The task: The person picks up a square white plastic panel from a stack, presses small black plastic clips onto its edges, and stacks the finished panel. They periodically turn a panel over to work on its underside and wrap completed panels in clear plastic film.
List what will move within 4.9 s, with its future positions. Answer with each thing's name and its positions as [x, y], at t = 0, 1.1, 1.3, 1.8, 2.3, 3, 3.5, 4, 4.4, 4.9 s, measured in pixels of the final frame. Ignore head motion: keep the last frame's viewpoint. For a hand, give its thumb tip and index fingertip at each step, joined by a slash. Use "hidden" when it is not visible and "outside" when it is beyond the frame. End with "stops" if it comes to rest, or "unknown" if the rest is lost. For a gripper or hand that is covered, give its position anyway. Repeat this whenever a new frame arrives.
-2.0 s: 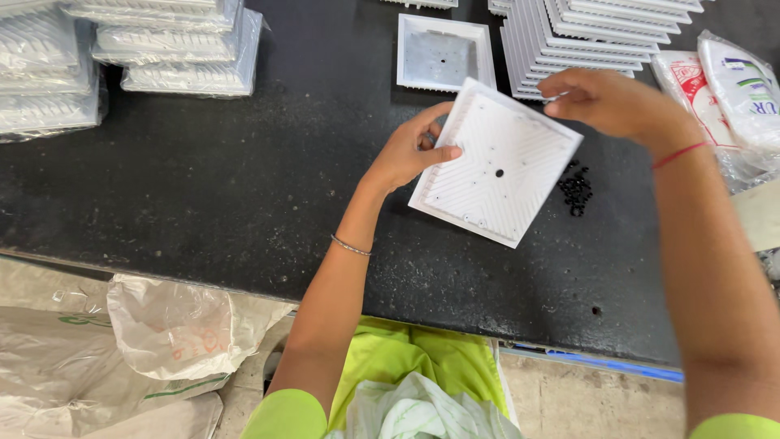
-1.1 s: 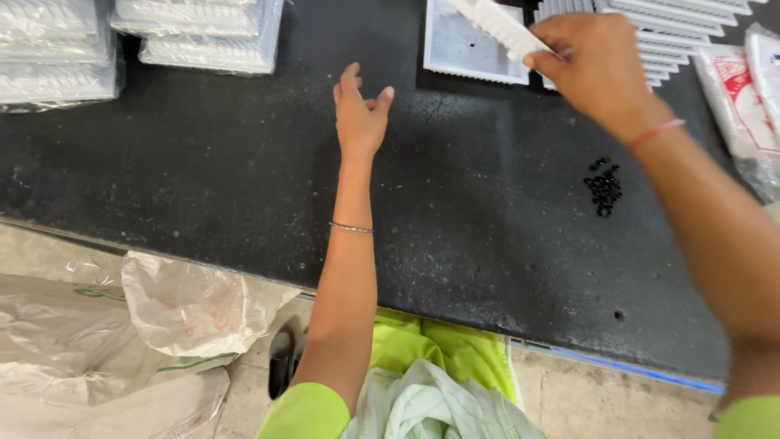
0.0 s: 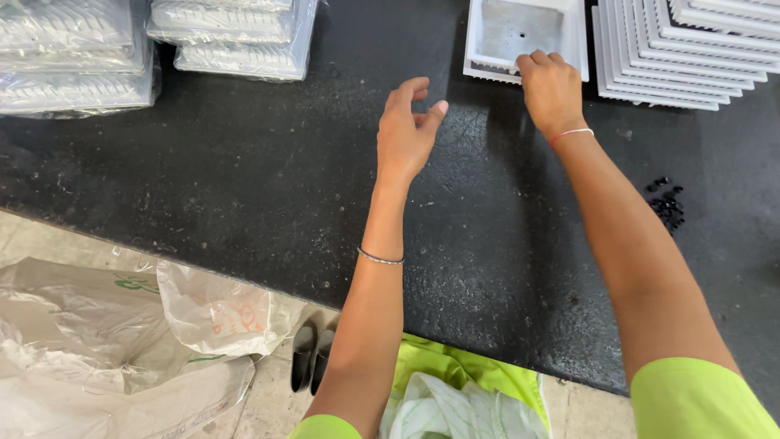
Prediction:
white panels wrapped in clear film: hidden hidden hidden hidden outside [493, 171] [568, 206] [572, 205] [592, 210] [602, 218]
left hand: [443, 105]/[423, 80] [428, 91]/[405, 71] [401, 73]/[367, 60] unknown
right hand: [527, 70]/[521, 66] [569, 157]/[574, 140] [600, 158]/[603, 149] [620, 160]/[618, 157] [614, 161]/[613, 156] [593, 175]/[599, 150] [617, 199]/[646, 138] [594, 208]/[608, 167] [631, 211]/[648, 170] [648, 216]/[641, 170]

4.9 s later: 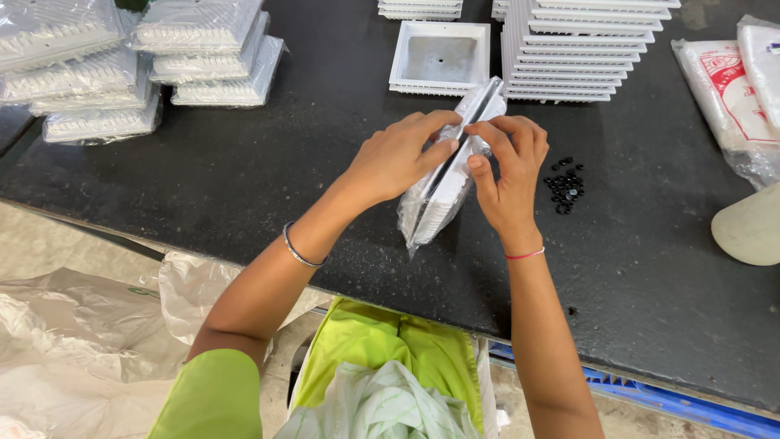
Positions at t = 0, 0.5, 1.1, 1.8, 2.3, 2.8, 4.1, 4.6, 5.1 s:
white panels wrapped in clear film: [448, 168] [446, 168] [444, 168] [440, 167] [440, 170] [415, 171] [428, 198] [425, 195] [434, 200]
left hand: [451, 146]/[453, 119] [436, 142]/[458, 122] [434, 163]/[450, 121] [458, 122]/[463, 105] [458, 112]/[463, 99] [446, 138]/[455, 112] [485, 191]/[511, 150] [468, 173]/[495, 143] [500, 190]/[500, 165]
right hand: [464, 156]/[469, 128] [485, 146]/[475, 130] [472, 149]/[466, 126] [467, 150]/[462, 124] [468, 153]/[463, 128] [450, 152]/[451, 143] [490, 174]/[505, 165] [519, 155]/[524, 149] [539, 144]/[540, 140]

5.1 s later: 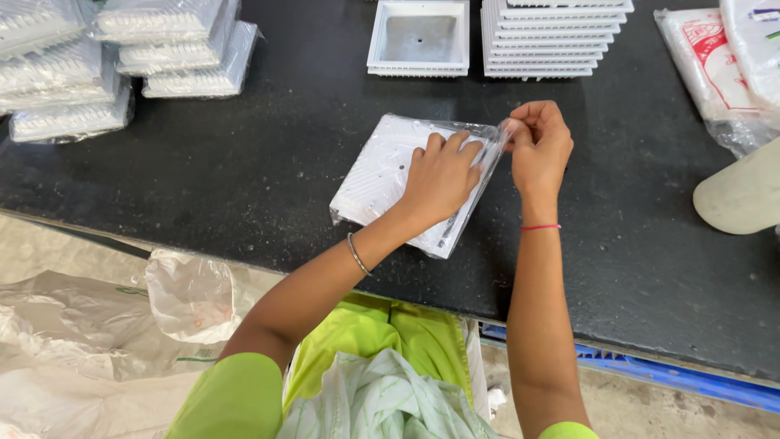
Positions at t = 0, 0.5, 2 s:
white panels wrapped in clear film: [414, 183] [413, 182] [400, 163]
left hand: [480, 169]/[479, 144] [486, 161]/[466, 160] [450, 98]/[437, 108]
right hand: [517, 120]/[518, 116] [519, 115]/[519, 110] [444, 165]/[457, 167]

